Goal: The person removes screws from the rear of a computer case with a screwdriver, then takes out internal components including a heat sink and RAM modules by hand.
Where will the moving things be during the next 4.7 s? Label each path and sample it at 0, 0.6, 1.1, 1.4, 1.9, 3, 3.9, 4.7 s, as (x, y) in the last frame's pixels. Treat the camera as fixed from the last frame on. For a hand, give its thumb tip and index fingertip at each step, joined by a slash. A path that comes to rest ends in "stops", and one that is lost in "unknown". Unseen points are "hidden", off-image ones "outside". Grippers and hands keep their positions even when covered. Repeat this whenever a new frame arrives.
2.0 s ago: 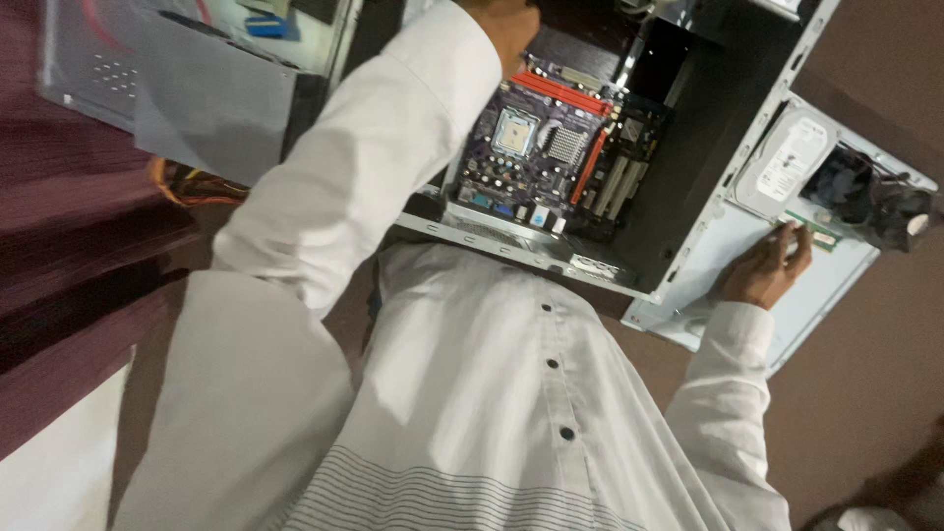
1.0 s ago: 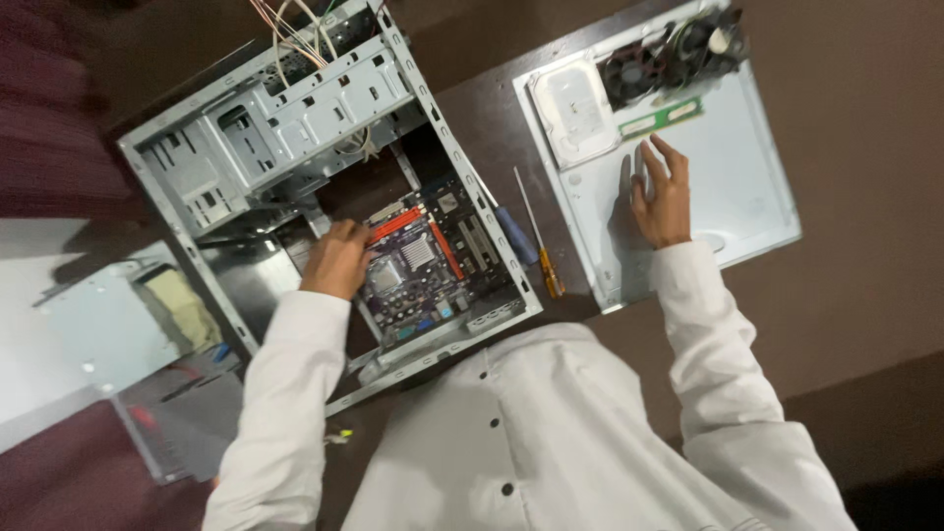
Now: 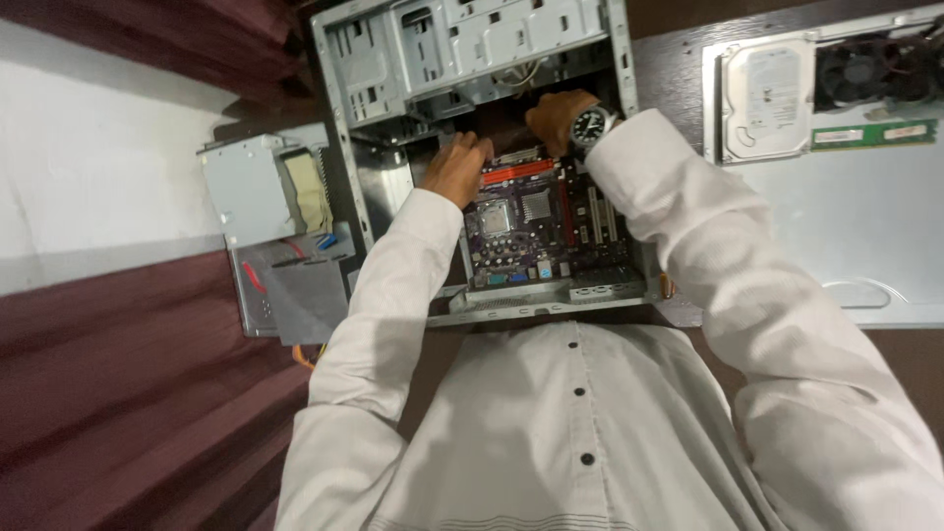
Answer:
left hand: (468, 181)/(484, 161) (492, 301)/(477, 308) (483, 260)/(474, 262) (497, 255)/(508, 223) (502, 247)/(507, 244) (491, 269)/(508, 223) (475, 236)/(483, 210) (470, 236)/(474, 220)
right hand: (557, 144)/(543, 129) (519, 163)/(536, 151) (521, 196)/(529, 195) (522, 212)/(532, 198) (511, 200)/(516, 212) (497, 220)/(493, 197) (494, 182)/(485, 176) (505, 208)/(502, 205)

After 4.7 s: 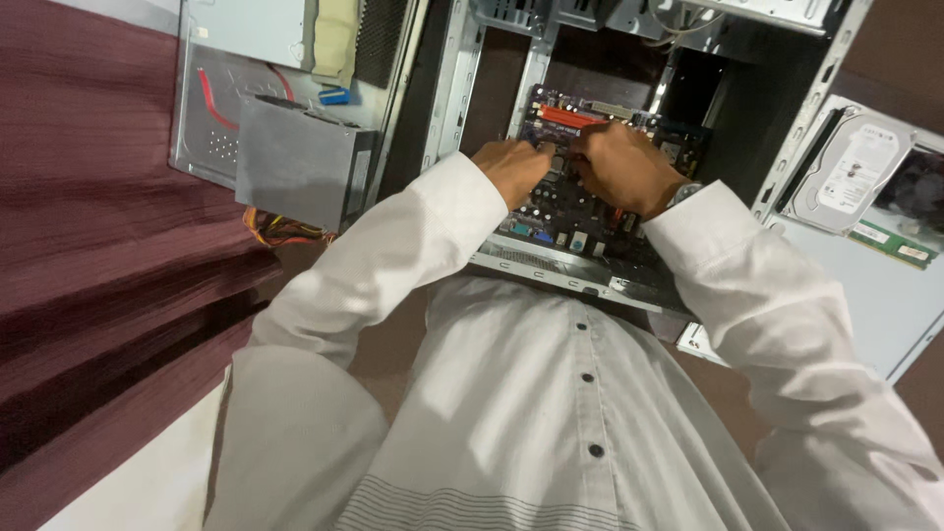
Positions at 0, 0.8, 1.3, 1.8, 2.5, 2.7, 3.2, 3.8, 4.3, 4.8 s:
square CPU chip: (555, 167) (555, 167) (555, 167) (555, 167) (582, 179) (593, 184) (626, 199) outside outside outside
left hand: (525, 180)/(534, 163) (517, 179)/(527, 170) (521, 171)/(527, 168) (526, 171)/(543, 149) (519, 173)/(541, 141) (521, 167)/(543, 137) (505, 167)/(514, 159) (486, 171)/(529, 135) (485, 169)/(525, 137) (486, 162)/(525, 136)
right hand: (579, 167)/(573, 161) (574, 207)/(556, 200) (576, 172)/(568, 157) (573, 179)/(563, 156) (569, 180)/(556, 146) (563, 173)/(552, 152) (638, 211)/(642, 189) outside outside (934, 262)/outside

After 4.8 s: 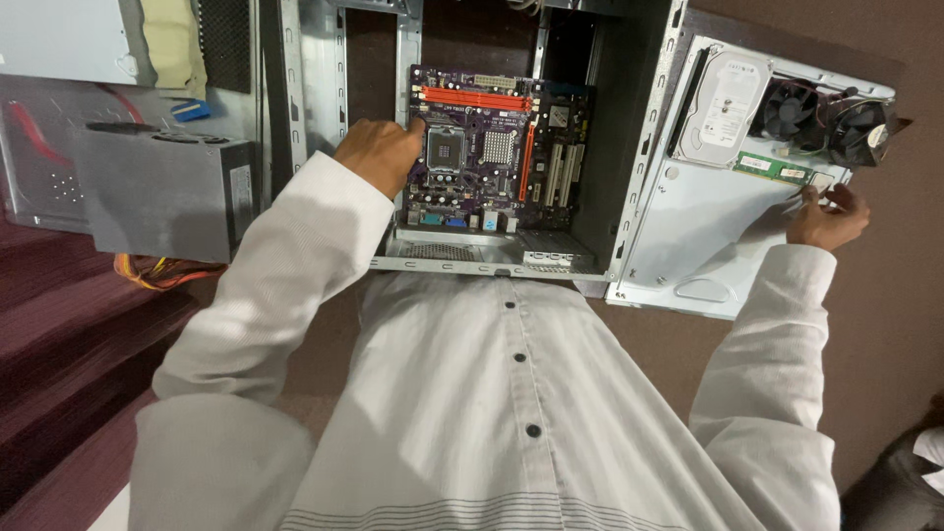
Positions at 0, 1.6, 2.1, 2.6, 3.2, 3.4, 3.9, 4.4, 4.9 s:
left hand: (382, 156)/(417, 122) (399, 154)/(415, 136) (427, 158)/(438, 161) (423, 153)/(430, 152) (436, 146)/(440, 148) (439, 141)/(446, 136) (447, 138)/(437, 154) (452, 139)/(464, 91) (444, 157)/(445, 125)
right hand: (813, 179)/(840, 182) (816, 164)/(819, 168) (497, 132)/(480, 105) (475, 126)/(462, 128) (482, 167)/(486, 162) (480, 161)/(489, 157) (502, 178)/(497, 170) (745, 187)/(744, 184) (598, 262)/(610, 235)

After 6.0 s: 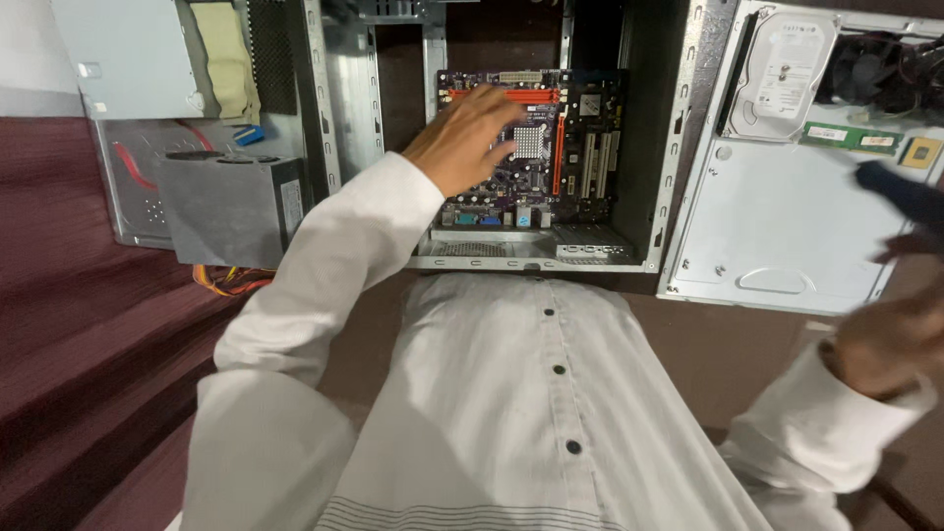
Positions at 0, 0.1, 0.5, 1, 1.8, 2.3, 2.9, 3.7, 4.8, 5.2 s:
screwdriver with dark blue handle: (889, 183) (854, 159) (705, 58) (687, 52) (680, 53) (685, 49) (678, 45) (662, 43) (688, 6) (680, 26)
left hand: (515, 150)/(527, 115) (552, 135)/(583, 83) (616, 88)/(650, 65) (613, 86)/(643, 80) (609, 86)/(648, 75) (611, 85)/(644, 77) (613, 90)/(639, 81) (706, 74)/(693, 34) (698, 58)/(691, 49) (694, 60)/(702, 38)

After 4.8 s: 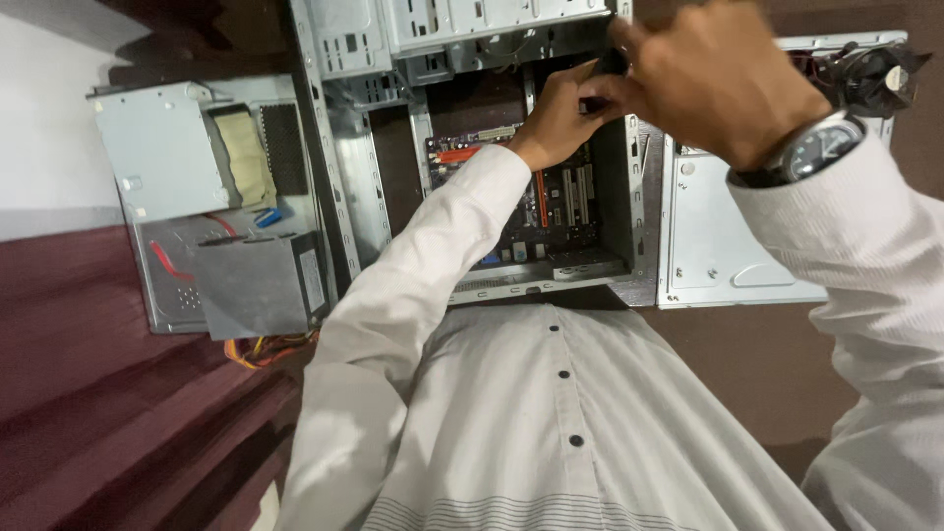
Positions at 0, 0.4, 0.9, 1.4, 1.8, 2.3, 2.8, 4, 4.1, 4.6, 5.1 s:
screwdriver with dark blue handle: (608, 68) (606, 83) (606, 84) (598, 86) (604, 86) (590, 96) (589, 98) hidden hidden hidden hidden
left hand: (629, 103)/(621, 98) (627, 105)/(628, 88) (629, 105)/(625, 86) (630, 106)/(618, 93) (623, 107)/(619, 91) (620, 103)/(620, 84) (620, 103)/(618, 95) (554, 143)/(582, 127) (559, 142)/(584, 121) (571, 134)/(591, 102) (537, 72)/(531, 72)
right hand: (592, 94)/(632, 58) (601, 94)/(622, 52) (624, 112)/(598, 50) (632, 110)/(602, 64) (597, 126)/(612, 55) (602, 120)/(586, 68) (624, 120)/(590, 77) (577, 126)/(604, 76) (579, 111)/(615, 69) (618, 99)/(591, 75) unknown

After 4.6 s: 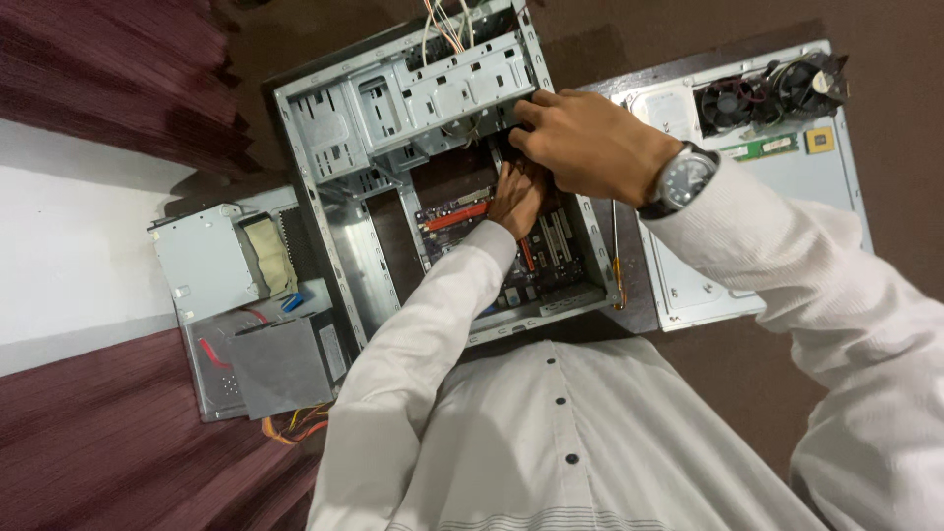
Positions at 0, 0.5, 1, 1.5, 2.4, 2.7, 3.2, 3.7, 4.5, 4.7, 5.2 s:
screwdriver with dark blue handle: hidden hidden (643, 162) (724, 220) (736, 247) (602, 249) (560, 271) (559, 269) (549, 273) (547, 280) (556, 279)
small metal screw: hidden (470, 145) (571, 174) (688, 212) hidden hidden hidden hidden hidden hidden hidden
left hand: (542, 186)/(553, 157) (471, 148)/(464, 148) (564, 191)/(552, 191) (557, 186)/(552, 187) (470, 254)/(474, 228) (511, 279)/(537, 250) (516, 281)/(550, 269) (518, 289)/(547, 274) (517, 280)/(548, 279) (516, 288)/(549, 282) (511, 290)/(546, 281)

